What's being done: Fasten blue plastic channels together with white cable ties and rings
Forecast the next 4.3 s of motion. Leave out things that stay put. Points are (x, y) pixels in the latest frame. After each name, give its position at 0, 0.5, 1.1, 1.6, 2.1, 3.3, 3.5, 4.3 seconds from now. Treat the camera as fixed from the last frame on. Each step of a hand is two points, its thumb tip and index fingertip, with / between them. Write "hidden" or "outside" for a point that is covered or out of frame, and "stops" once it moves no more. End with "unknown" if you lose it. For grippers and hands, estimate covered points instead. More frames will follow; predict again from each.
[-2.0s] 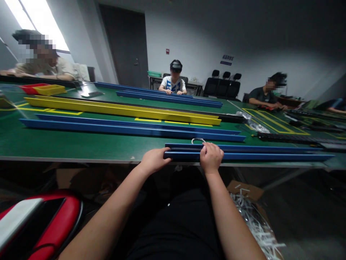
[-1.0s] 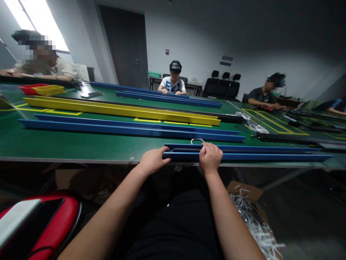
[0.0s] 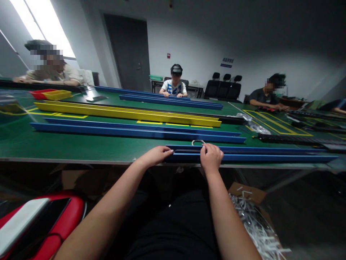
left hand: (174, 151)/(173, 154) (174, 150)/(177, 153) (172, 149)/(175, 149) (180, 151)/(177, 141) (183, 154)/(181, 146) (182, 148)/(180, 148) stops
right hand: (205, 147)/(203, 146) (181, 152)/(178, 150) (182, 150)/(177, 152) (181, 148)/(180, 150) (182, 147)/(180, 147) (185, 146)/(183, 145) (184, 146)/(182, 147) (184, 148)/(182, 148)

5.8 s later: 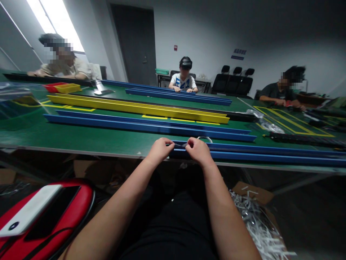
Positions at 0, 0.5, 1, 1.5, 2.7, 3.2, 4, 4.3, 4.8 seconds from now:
long blue plastic channel: (263, 155) (263, 155) (263, 156) (263, 155) (264, 155) (249, 157) (238, 158) (217, 155) (216, 155)
thin white backing strip: (184, 145) (184, 145) (185, 146) (187, 145) (203, 146) (195, 149) (206, 141) (207, 147) (205, 150)
left hand: (175, 144)/(175, 145) (175, 144)/(173, 147) (171, 146)/(170, 147) (170, 146)/(170, 141) (191, 157)/(184, 144) (166, 153)/(162, 139) (186, 157)/(179, 144) (166, 154)/(162, 140) (197, 157)/(189, 145)
right hand: (187, 145)/(188, 147) (187, 144)/(187, 146) (187, 144)/(187, 147) (189, 143)/(188, 145) (205, 137)/(206, 138) (201, 152)/(203, 153) (214, 131)/(220, 139) (214, 132)/(218, 138) (206, 154)/(206, 153)

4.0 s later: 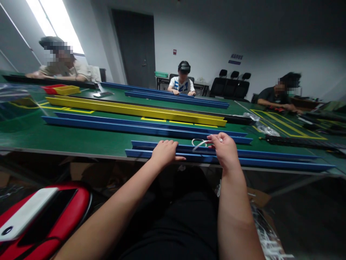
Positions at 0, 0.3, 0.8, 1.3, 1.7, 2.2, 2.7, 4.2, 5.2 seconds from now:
long blue plastic channel: (235, 160) (215, 157) (214, 157) (190, 154) (185, 154) (177, 153) (155, 152) (126, 148) (108, 147)
thin white backing strip: (204, 143) (205, 149) (203, 152) (204, 147) (206, 149) (207, 152) (213, 143) (214, 145) (211, 146)
left hand: (185, 159)/(177, 147) (165, 156)/(161, 143) (195, 159)/(187, 147) (171, 158)/(168, 144) (181, 159)/(179, 143) (190, 162)/(184, 148) (168, 158)/(166, 143) (201, 163)/(194, 147) (176, 158)/(174, 144)
right hand: (211, 134)/(217, 141) (212, 135)/(216, 141) (204, 156)/(204, 155) (209, 137)/(214, 144) (202, 144)/(206, 141) (209, 152)/(210, 154) (206, 138)/(208, 142) (206, 143)/(209, 143) (208, 144)/(212, 148)

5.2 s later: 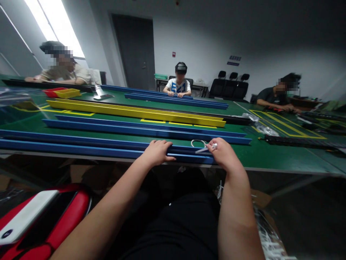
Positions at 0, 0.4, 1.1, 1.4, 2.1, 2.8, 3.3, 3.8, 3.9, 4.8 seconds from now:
long blue plastic channel: (107, 149) (108, 147) (89, 147) (87, 147) (89, 147) (86, 146) (85, 146) stops
thin white backing strip: (210, 147) (216, 144) (206, 155) (209, 149) (212, 145) (210, 146) (212, 145) (215, 144) (214, 144) (209, 145)
left hand: (175, 159)/(173, 145) (199, 163)/(196, 145) (170, 159)/(169, 144) (170, 158)/(169, 143) (183, 158)/(176, 147) stops
right hand: (207, 145)/(210, 149) (208, 141)/(210, 143) (202, 160)/(204, 160) (204, 148)/(207, 153) (203, 143)/(207, 146) (202, 142)/(201, 144) (202, 141)/(206, 147) (207, 137)/(211, 147) (205, 138)/(209, 148) (201, 140)/(203, 145)

